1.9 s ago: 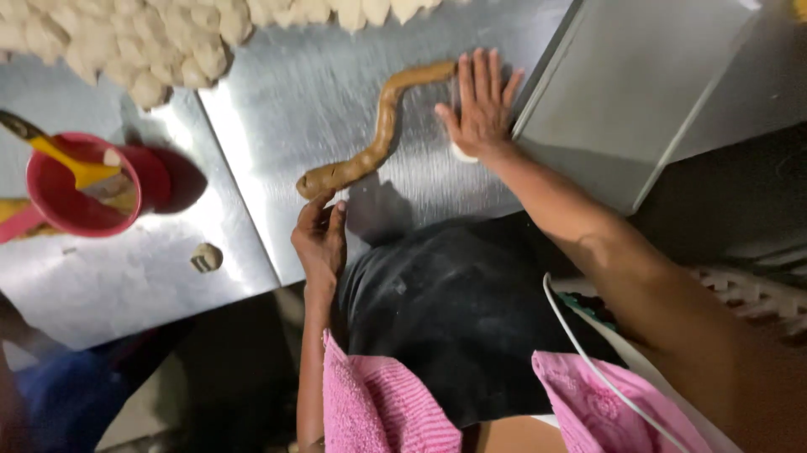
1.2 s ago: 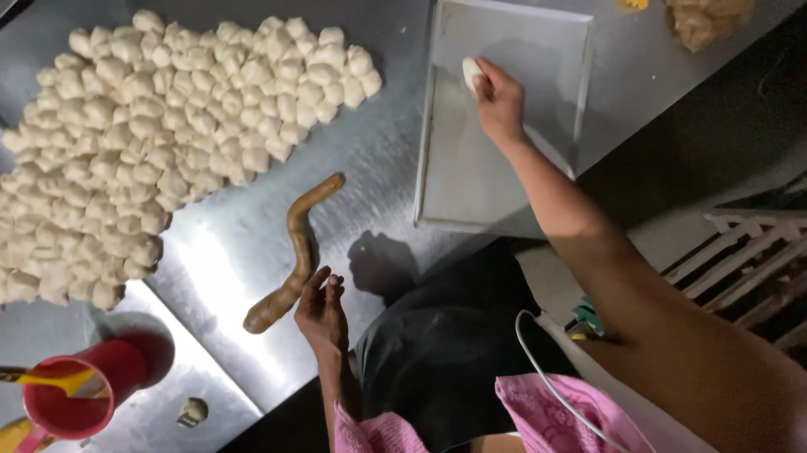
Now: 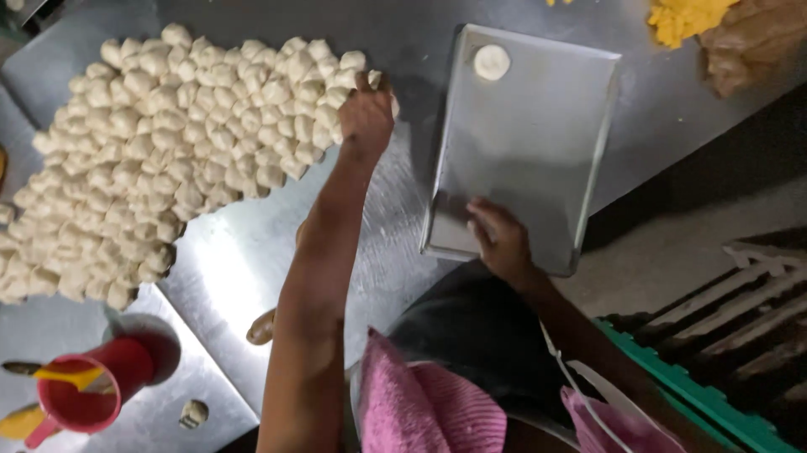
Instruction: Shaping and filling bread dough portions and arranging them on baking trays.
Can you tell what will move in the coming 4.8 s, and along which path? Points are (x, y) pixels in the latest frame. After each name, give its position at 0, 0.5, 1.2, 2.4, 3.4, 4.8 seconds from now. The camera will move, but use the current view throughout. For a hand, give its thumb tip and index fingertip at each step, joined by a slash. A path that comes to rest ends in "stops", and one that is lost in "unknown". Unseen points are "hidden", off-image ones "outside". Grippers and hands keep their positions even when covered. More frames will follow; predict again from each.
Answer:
white dough portion: (375, 83) (270, 215) (260, 376) (385, 262) (378, 256) (445, 231)
brown filling rope: (262, 328) (262, 328) (289, 307) (296, 295) stops
left hand: (383, 96)/(381, 80) (275, 232)/(257, 207) (250, 396)/(240, 380) (372, 265)/(370, 261) (325, 316)/(307, 296) (313, 187)/(306, 171)
right hand: (473, 220)/(473, 204) (393, 224)/(385, 210) (337, 223)/(332, 217) (391, 267)/(373, 259) (371, 262)/(372, 262) (446, 240)/(441, 221)

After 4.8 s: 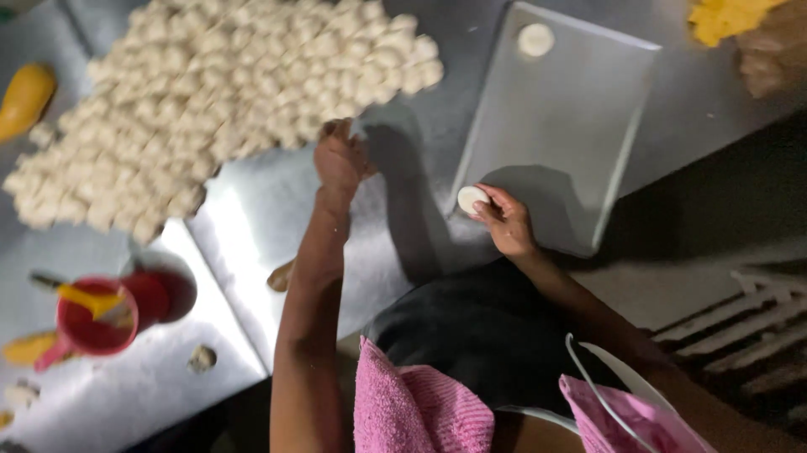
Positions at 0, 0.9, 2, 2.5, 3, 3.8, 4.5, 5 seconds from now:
white dough portion: (473, 200) (575, 50) (576, 58) stops
white dough portion: (347, 128) (424, 211) (338, 288) (337, 224) (380, 227) (432, 190) (413, 222) (402, 228)
white dough portion: hidden hidden hidden hidden hidden (340, 109) (399, 171) (281, 331)
brown filling rope: (281, 277) (281, 277) (332, 240) (323, 251) stops
brown filling piece: hidden hidden hidden (353, 222) (377, 227) hidden hidden hidden
left hand: (352, 139)/(348, 123) (419, 207)/(420, 203) (332, 297)/(327, 288) (337, 239)/(331, 219) (372, 228)/(370, 215) (417, 191)/(418, 174) (375, 177)/(370, 171) (277, 329)/(275, 320)
right hand: (476, 204)/(473, 187) (563, 67)/(578, 41) (357, 187)/(355, 184) (365, 229)/(355, 207) (388, 229)/(380, 212) (443, 193)/(436, 186) (412, 227)/(409, 221) (376, 201)/(382, 182)

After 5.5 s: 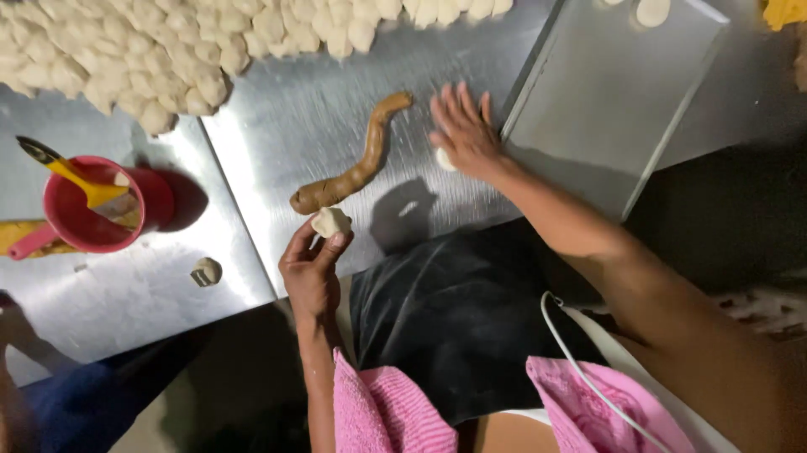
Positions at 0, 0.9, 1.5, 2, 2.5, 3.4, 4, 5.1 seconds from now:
white dough portion: (445, 159) (686, 30) stops
white dough portion: (332, 223) (488, 153) (450, 190) (371, 231) (322, 179) (441, 145) (508, 121) (453, 157)
white dough portion: hidden hidden hidden hidden hidden hidden (466, 1) (343, 229)
left hand: (331, 233)/(322, 212) (479, 162)/(468, 148) (442, 197)/(429, 187) (370, 237)/(360, 226) (330, 191)/(327, 178) (442, 154)/(444, 134) (482, 30)/(486, 5) (338, 232)/(336, 218)
right hand: (435, 137)/(437, 99) (663, 45)/(691, 20) (446, 89)/(444, 73) (392, 118)/(390, 111) (379, 173)/(368, 145) (459, 143)/(444, 132) (513, 125)/(507, 110) (427, 120)/(440, 85)

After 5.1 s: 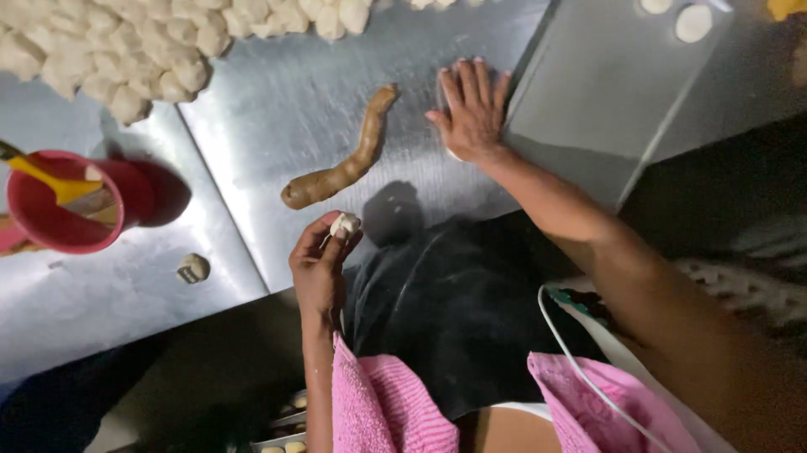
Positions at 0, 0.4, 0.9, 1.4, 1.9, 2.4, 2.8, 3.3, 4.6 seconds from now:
white dough portion: (455, 151) (448, 154) (558, 82) (589, 26) (593, 20) stops
white dough portion: (344, 226) (309, 217) (339, 200) (424, 186) (437, 202) (400, 239) (375, 158) (414, 141) (477, 132)
brown filling rope: (357, 164) (357, 164) (357, 164) (357, 164) (357, 164) (353, 170) (340, 169) stops
brown filling piece: hidden hidden hidden hidden hidden hidden (427, 107) (414, 146) hidden
left hand: (339, 230)/(337, 214) (298, 225)/(289, 201) (348, 204)/(334, 179) (437, 185)/(424, 171) (448, 200)/(429, 188) (404, 243)/(390, 234) (376, 163)/(372, 157) (412, 156)/(413, 129) (371, 7)/outside
right hand: (430, 111)/(445, 75) (426, 120)/(449, 76) (563, 87)/(570, 71) (579, 43)/(597, 14) (442, 88)/(443, 69) (392, 112)/(390, 109) (432, 124)/(419, 92) (423, 148)/(416, 130) (488, 122)/(484, 117)

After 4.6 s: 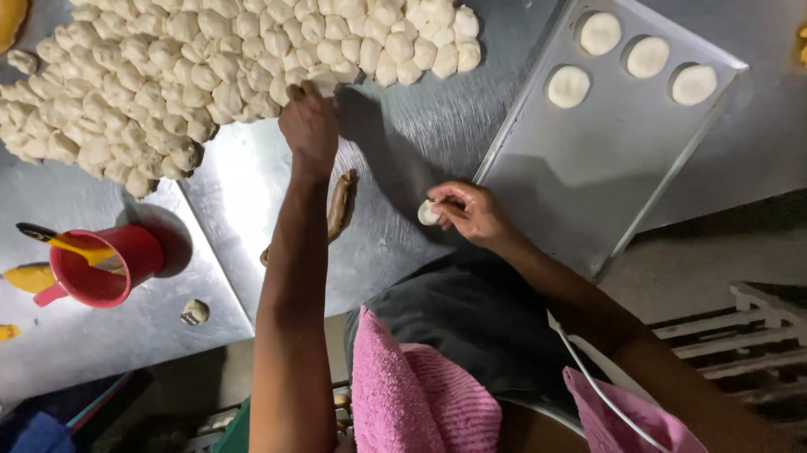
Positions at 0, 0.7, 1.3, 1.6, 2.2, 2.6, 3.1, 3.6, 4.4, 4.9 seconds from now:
white dough portion: (430, 211) (411, 204) (411, 201) (467, 179) (617, 105) stops
white dough portion: (319, 84) (298, 292) (275, 306) (333, 289) (417, 266) (401, 264) (352, 316) (313, 270) (306, 269) (360, 231)
brown filling rope: (338, 211) (338, 211) (338, 211) (338, 211) (338, 211) (338, 211) (315, 230) stops
brown filling piece: hidden hidden hidden hidden hidden hidden hidden hidden (319, 265) (362, 232)
left hand: (330, 96)/(311, 92) (291, 294)/(290, 292) (267, 314)/(271, 299) (327, 294)/(326, 274) (417, 264)/(411, 244) (403, 273)/(395, 256) (351, 322)/(342, 309) (312, 279)/(309, 262) (293, 278)/(300, 256) (348, 233)/(349, 221)
right hand: (435, 207)/(432, 202) (381, 193)/(391, 184) (388, 200)/(389, 166) (472, 197)/(470, 180) (598, 128)/(618, 107) (475, 148)/(474, 132) (354, 210)/(334, 201) (351, 220)/(350, 214) (321, 266)/(315, 243) (375, 250)/(362, 207)

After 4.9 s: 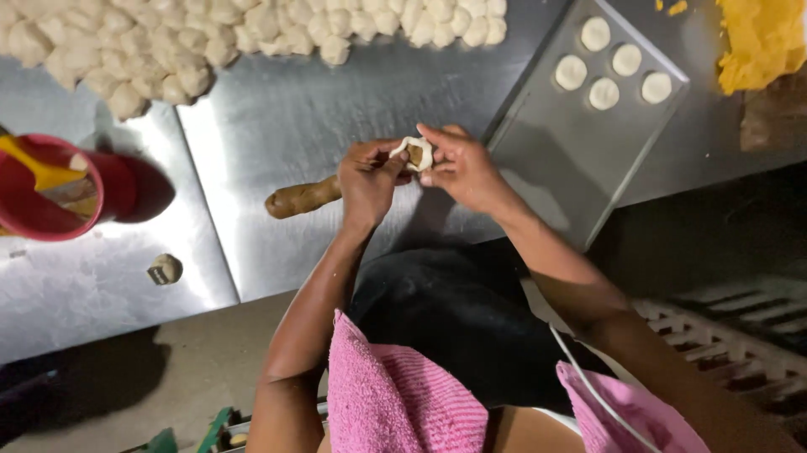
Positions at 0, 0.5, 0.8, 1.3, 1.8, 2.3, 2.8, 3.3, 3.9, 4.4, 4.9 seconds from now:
white dough portion: (414, 154) (442, 141) (455, 148) (445, 142) (438, 163) (423, 176) (424, 175) (549, 158) (645, 116) (633, 123) (633, 123)
white dough portion: (334, 50) (334, 50) (334, 50) (334, 50) (340, 45) (324, 213) (304, 229) (358, 207) (436, 192) (419, 225) (364, 244)
left hand: (403, 152)/(404, 142) (441, 147)/(440, 135) (448, 151)/(452, 138) (433, 142)/(441, 134) (364, 52)/(355, 41) (327, 221)/(312, 220) (303, 248)/(290, 225) (372, 219)/(365, 196) (462, 195)/(451, 180) (436, 224)/(420, 212) (372, 249)/(362, 240)
right hand: (424, 176)/(419, 128) (451, 141)/(446, 125) (473, 148)/(461, 127) (454, 151)/(447, 139) (440, 157)/(437, 155) (406, 149)/(418, 135) (410, 150)/(421, 116) (556, 158)/(558, 148) (627, 124)/(651, 108) (434, 154)/(432, 135) (377, 173)/(375, 169)

